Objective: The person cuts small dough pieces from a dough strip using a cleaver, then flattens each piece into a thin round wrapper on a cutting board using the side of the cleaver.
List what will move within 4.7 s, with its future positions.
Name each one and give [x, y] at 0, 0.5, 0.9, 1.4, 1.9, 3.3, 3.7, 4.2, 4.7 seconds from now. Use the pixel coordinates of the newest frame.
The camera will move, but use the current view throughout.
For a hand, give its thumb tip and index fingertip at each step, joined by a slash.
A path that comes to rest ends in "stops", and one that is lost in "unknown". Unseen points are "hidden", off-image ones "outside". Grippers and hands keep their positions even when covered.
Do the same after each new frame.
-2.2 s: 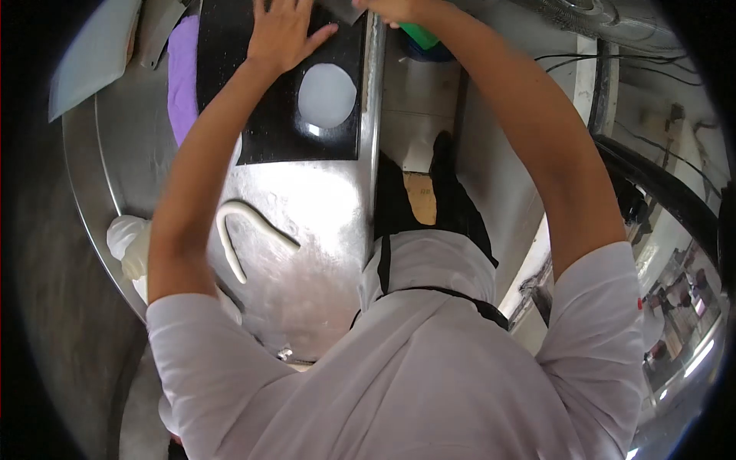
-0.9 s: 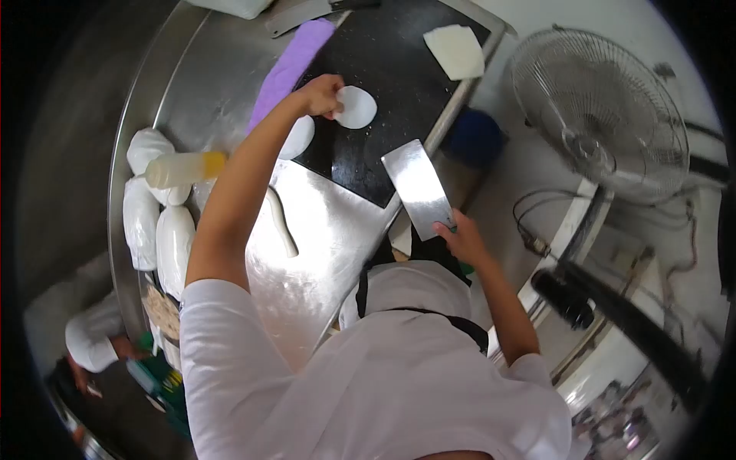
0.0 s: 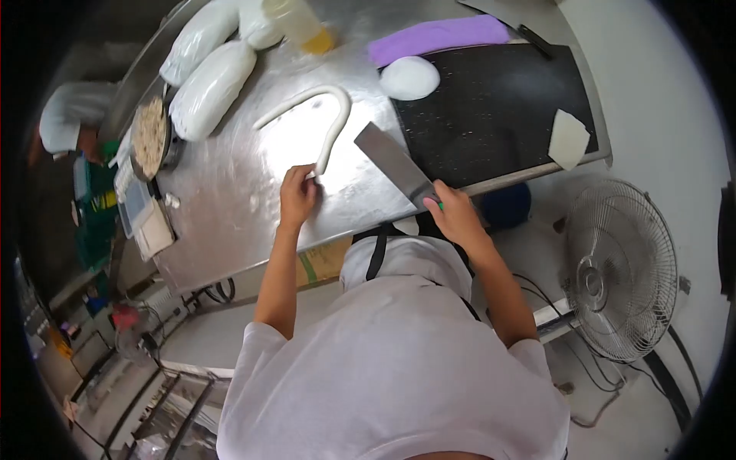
green-handled cleaver: [397, 167] [340, 172] [432, 177] [540, 223] [568, 151] [477, 169] [469, 162] [472, 167] [478, 171]
white dough wrapper: hidden [298, 169] [353, 164] [483, 166] hidden hidden hidden hidden hidden
left hand: [310, 178]/[313, 166] [315, 173]/[310, 166] [362, 164]/[359, 152] [465, 157]/[479, 142] [508, 186]/[517, 150] [499, 177]/[526, 143] [487, 176]/[522, 149] [487, 185]/[527, 161] [487, 191]/[530, 173]
right hand: [428, 200]/[436, 191] [374, 199]/[380, 193] [426, 222]/[439, 220] [520, 246]/[519, 245] [568, 172]/[559, 178] [469, 200]/[492, 194] [462, 192]/[487, 186] [455, 199]/[482, 196] [458, 203]/[485, 203]

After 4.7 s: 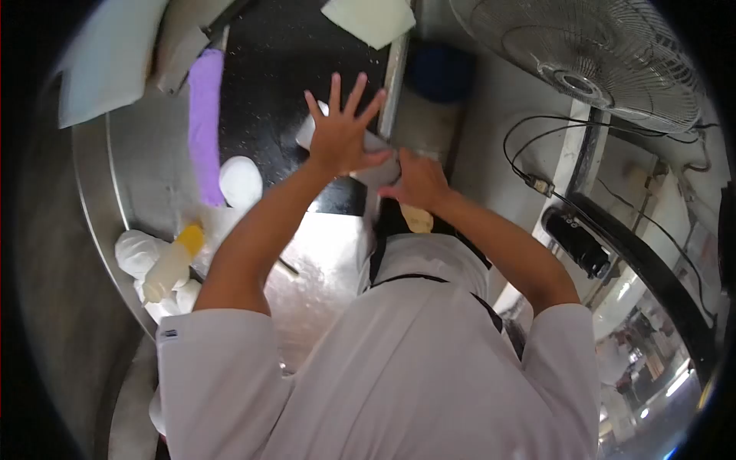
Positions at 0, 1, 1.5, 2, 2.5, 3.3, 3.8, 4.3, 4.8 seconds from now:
green-handled cleaver: [357, 154] [353, 122] [346, 106] [353, 96] [341, 127] [369, 69] [418, 167] [360, 199] [372, 144]
white dough wrapper: hidden [346, 158] [346, 158] [346, 158] [346, 158] [346, 158] [335, 164] [302, 170] [240, 179]
left hand: [384, 152]/[384, 93] [382, 109]/[356, 55] [378, 96]/[341, 44] [383, 91]/[358, 36] [367, 124]/[362, 62] [346, 102]/[362, 65] [336, 132]/[345, 128] [295, 158]/[298, 139] [231, 190]/[216, 185]
right hand: [381, 190]/[401, 153] [391, 155]/[396, 110] [389, 130]/[388, 89] [386, 134]/[391, 94] [371, 163]/[388, 118] [374, 84]/[389, 69] [429, 210]/[440, 189] [387, 233]/[390, 208] [411, 174]/[413, 157]

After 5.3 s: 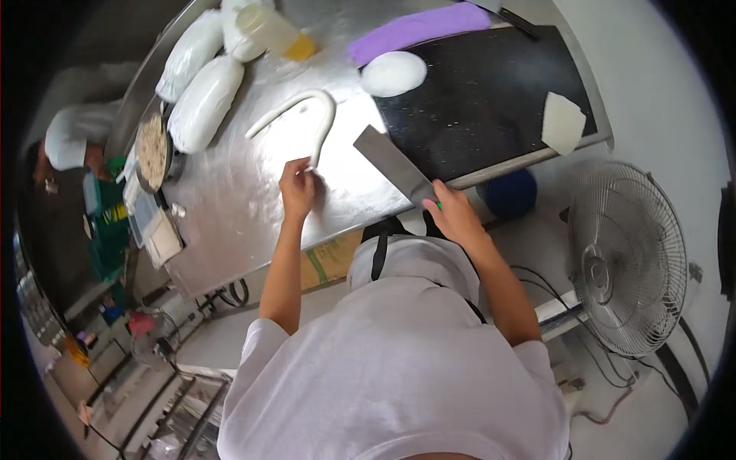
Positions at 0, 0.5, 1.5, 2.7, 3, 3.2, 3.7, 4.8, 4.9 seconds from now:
green-handled cleaver: [394, 167] [336, 163] [521, 212] [515, 228] [485, 278] [478, 282] [480, 277] [460, 165] [472, 152]
white dough wrapper: hidden [309, 161] [450, 160] stops
left hand: [305, 172]/[306, 158] [311, 168]/[305, 160] [476, 165]/[490, 146] [483, 230]/[500, 232] [353, 415]/[339, 419] outside/[399, 447] outside [482, 181]/[503, 135] [491, 174]/[514, 127]
right hand: [427, 201]/[435, 189] [369, 186]/[377, 178] [500, 238]/[507, 238] [504, 252]/[499, 261] [465, 297]/[456, 302] [456, 303]/[448, 309] [456, 295]/[444, 305] [451, 199]/[477, 192] [461, 190]/[489, 184]

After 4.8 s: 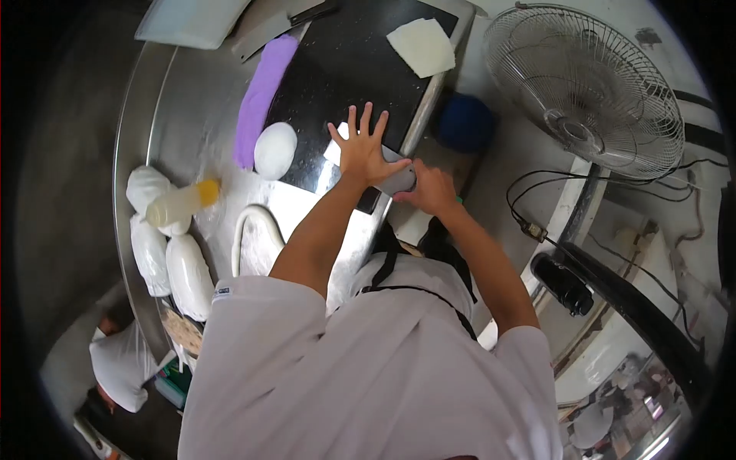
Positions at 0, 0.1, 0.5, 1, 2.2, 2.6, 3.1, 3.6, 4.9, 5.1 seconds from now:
green-handled cleaver: [378, 166] [376, 147] [374, 157] [378, 140] [382, 148] [381, 149] [389, 130] [392, 116] [447, 136] [406, 194]
left hand: [406, 159]/[383, 110] [408, 147]/[385, 95] [403, 161]/[394, 107] [406, 149]/[407, 96] [409, 150]/[403, 97] [407, 145]/[399, 93] [413, 129]/[398, 75] [414, 116]/[399, 61] [393, 124]/[407, 73] [367, 147]/[397, 141]
right hand: [396, 196]/[413, 170] [397, 182]/[415, 155] [389, 194]/[406, 163] [391, 184]/[410, 156] [405, 184]/[418, 149] [408, 181]/[420, 148] [417, 156]/[423, 123] [412, 151]/[420, 117] [414, 100]/[425, 93] [413, 238]/[422, 214]

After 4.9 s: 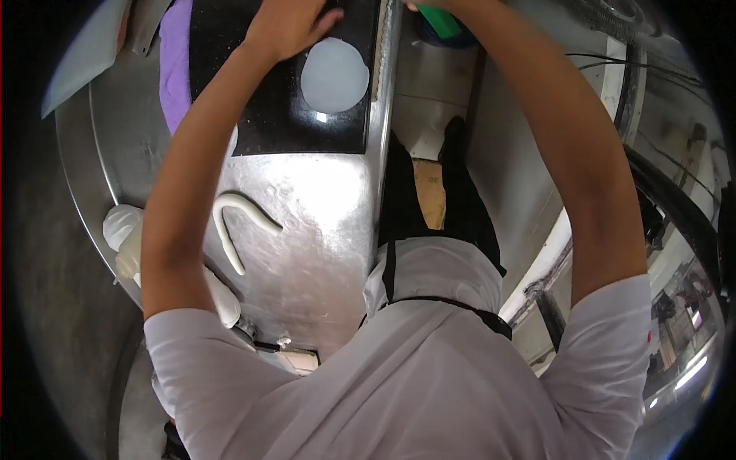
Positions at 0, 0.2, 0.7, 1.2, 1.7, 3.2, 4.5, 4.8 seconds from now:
green-handled cleaver: [437, 20] [404, 112] outside [389, 118] [372, 68] [318, 139] outside [464, 10]
white dough wrapper: [335, 76] [335, 76] [326, 90] [249, 53] [217, 116] stops
white dough wrapper: hidden hidden hidden hidden hidden [262, 209] hidden [336, 83]
left hand: [348, 24]/outside [324, 68]/[364, 44] [323, 57]/[329, 50] [243, 64]/[234, 53] [192, 178]/[175, 183] [262, 210]/[253, 212] [392, 42]/[338, 14] outside
right hand: outside [430, 168]/[434, 133] [409, 49]/[418, 28] [429, 158]/[428, 130] [433, 89]/[422, 69] [368, 183]/[372, 157] outside [478, 45]/[492, 77]

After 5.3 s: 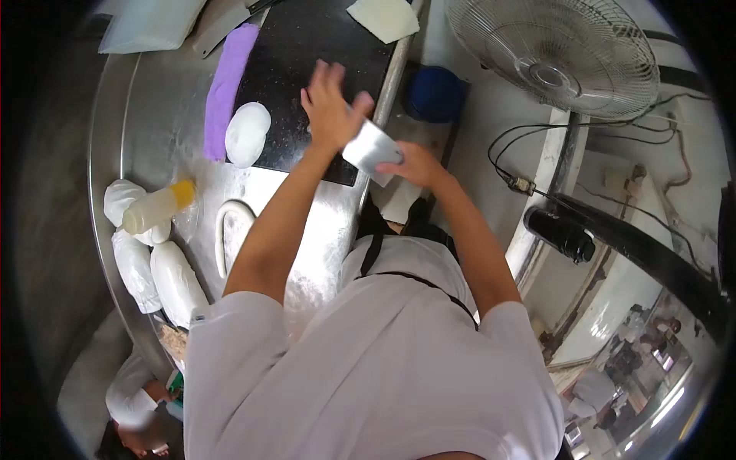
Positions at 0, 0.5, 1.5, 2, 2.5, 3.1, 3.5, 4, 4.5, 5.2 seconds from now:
green-handled cleaver: [365, 147] [344, 101] [344, 123] [358, 124] [361, 106] [358, 81] [365, 76] [356, 114] [356, 89] [363, 72]
left hand: [370, 99]/[338, 67] [366, 90]/[348, 46] [371, 128]/[378, 77] [386, 126]/[383, 74] [392, 106]/[381, 55] [385, 75]/[358, 29] [397, 68]/[365, 25] [379, 110]/[376, 60] [378, 90]/[380, 38] [348, 108]/[381, 91]
right hand: [380, 165]/[389, 150] [370, 137]/[386, 108] [364, 165]/[382, 133] [381, 158]/[395, 127] [388, 143]/[399, 109] [389, 113]/[392, 78] [396, 106]/[396, 73] [379, 144]/[386, 113] [374, 132]/[387, 98] [379, 105]/[385, 88]

